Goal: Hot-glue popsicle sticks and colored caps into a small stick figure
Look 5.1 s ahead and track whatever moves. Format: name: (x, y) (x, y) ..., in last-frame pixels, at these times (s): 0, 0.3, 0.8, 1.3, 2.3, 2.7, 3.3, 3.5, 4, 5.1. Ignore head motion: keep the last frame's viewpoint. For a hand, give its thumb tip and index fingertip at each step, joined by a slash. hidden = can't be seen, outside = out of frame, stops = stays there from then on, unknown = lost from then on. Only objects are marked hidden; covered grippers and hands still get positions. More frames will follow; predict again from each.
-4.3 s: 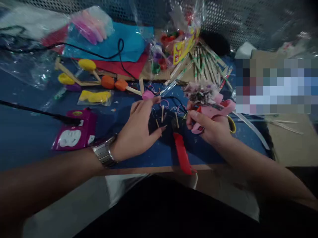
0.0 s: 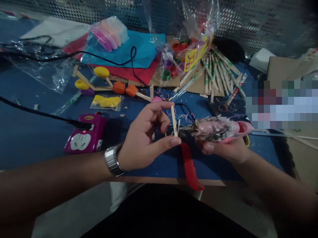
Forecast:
pink hot glue gun: hidden (217, 131) (218, 134) (219, 136) (220, 137) (220, 136) (220, 137) (220, 136) (220, 135) (220, 134)
short wooden stick: (174, 121) (175, 122) (176, 126) (177, 127) (178, 128) (178, 128) (179, 130) (179, 130) (180, 132) (181, 133)
left hand: (185, 148)/(177, 109) (185, 150)/(177, 108) (186, 153)/(178, 111) (187, 154)/(180, 112) (186, 154)/(181, 114) (184, 156)/(181, 114) (186, 159)/(181, 115) (184, 158)/(182, 114) (185, 161)/(183, 115) (185, 163)/(184, 115)

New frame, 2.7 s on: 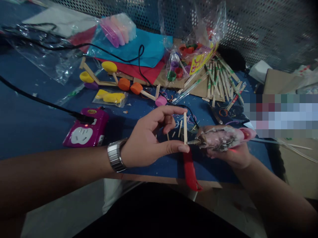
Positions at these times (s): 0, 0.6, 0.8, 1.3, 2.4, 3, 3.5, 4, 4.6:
pink hot glue gun: (223, 139) (223, 140) (223, 139) (223, 138) (224, 136) (224, 136) (226, 137) (228, 137) (230, 144)
short wooden stick: (185, 128) (186, 130) (186, 129) (187, 131) (187, 133) (187, 133) (187, 134) (184, 127) (184, 136)
left hand: (190, 156)/(189, 114) (191, 158)/(189, 115) (190, 157)/(189, 114) (191, 160)/(190, 115) (189, 162)/(191, 115) (190, 164)/(192, 116) (190, 163)/(193, 116) (190, 157)/(191, 111) (187, 169)/(195, 121)
right hand: (203, 155)/(198, 142) (203, 155)/(197, 145) (203, 155)/(198, 143) (203, 154)/(199, 142) (203, 152)/(198, 140) (203, 151)/(199, 139) (204, 151)/(200, 140) (204, 150)/(204, 145) (218, 157)/(212, 152)

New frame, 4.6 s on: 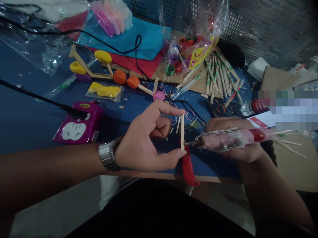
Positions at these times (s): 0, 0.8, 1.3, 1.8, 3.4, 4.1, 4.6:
short wooden stick: (182, 132) (184, 135) (185, 136) (185, 138) (185, 141) stops
left hand: (185, 165)/(195, 116) (182, 154)/(193, 121) (184, 156)/(192, 123) (184, 157)/(191, 124) (185, 161)/(192, 127) (183, 162)/(193, 129) (180, 159)/(191, 129)
right hand: (217, 153)/(210, 148) (222, 158)/(215, 149) (222, 158)/(216, 149) (219, 155)/(224, 151) unknown

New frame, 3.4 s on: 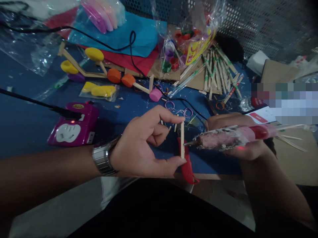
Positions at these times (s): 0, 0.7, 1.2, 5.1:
pink hot glue gun: hidden (230, 135) (230, 134) (219, 113)
short wooden stick: (182, 139) (183, 141) (183, 142) (164, 101)
left hand: (182, 160)/(189, 125) (181, 161)/(189, 127) (178, 158)/(188, 127) (176, 127)/(167, 84)

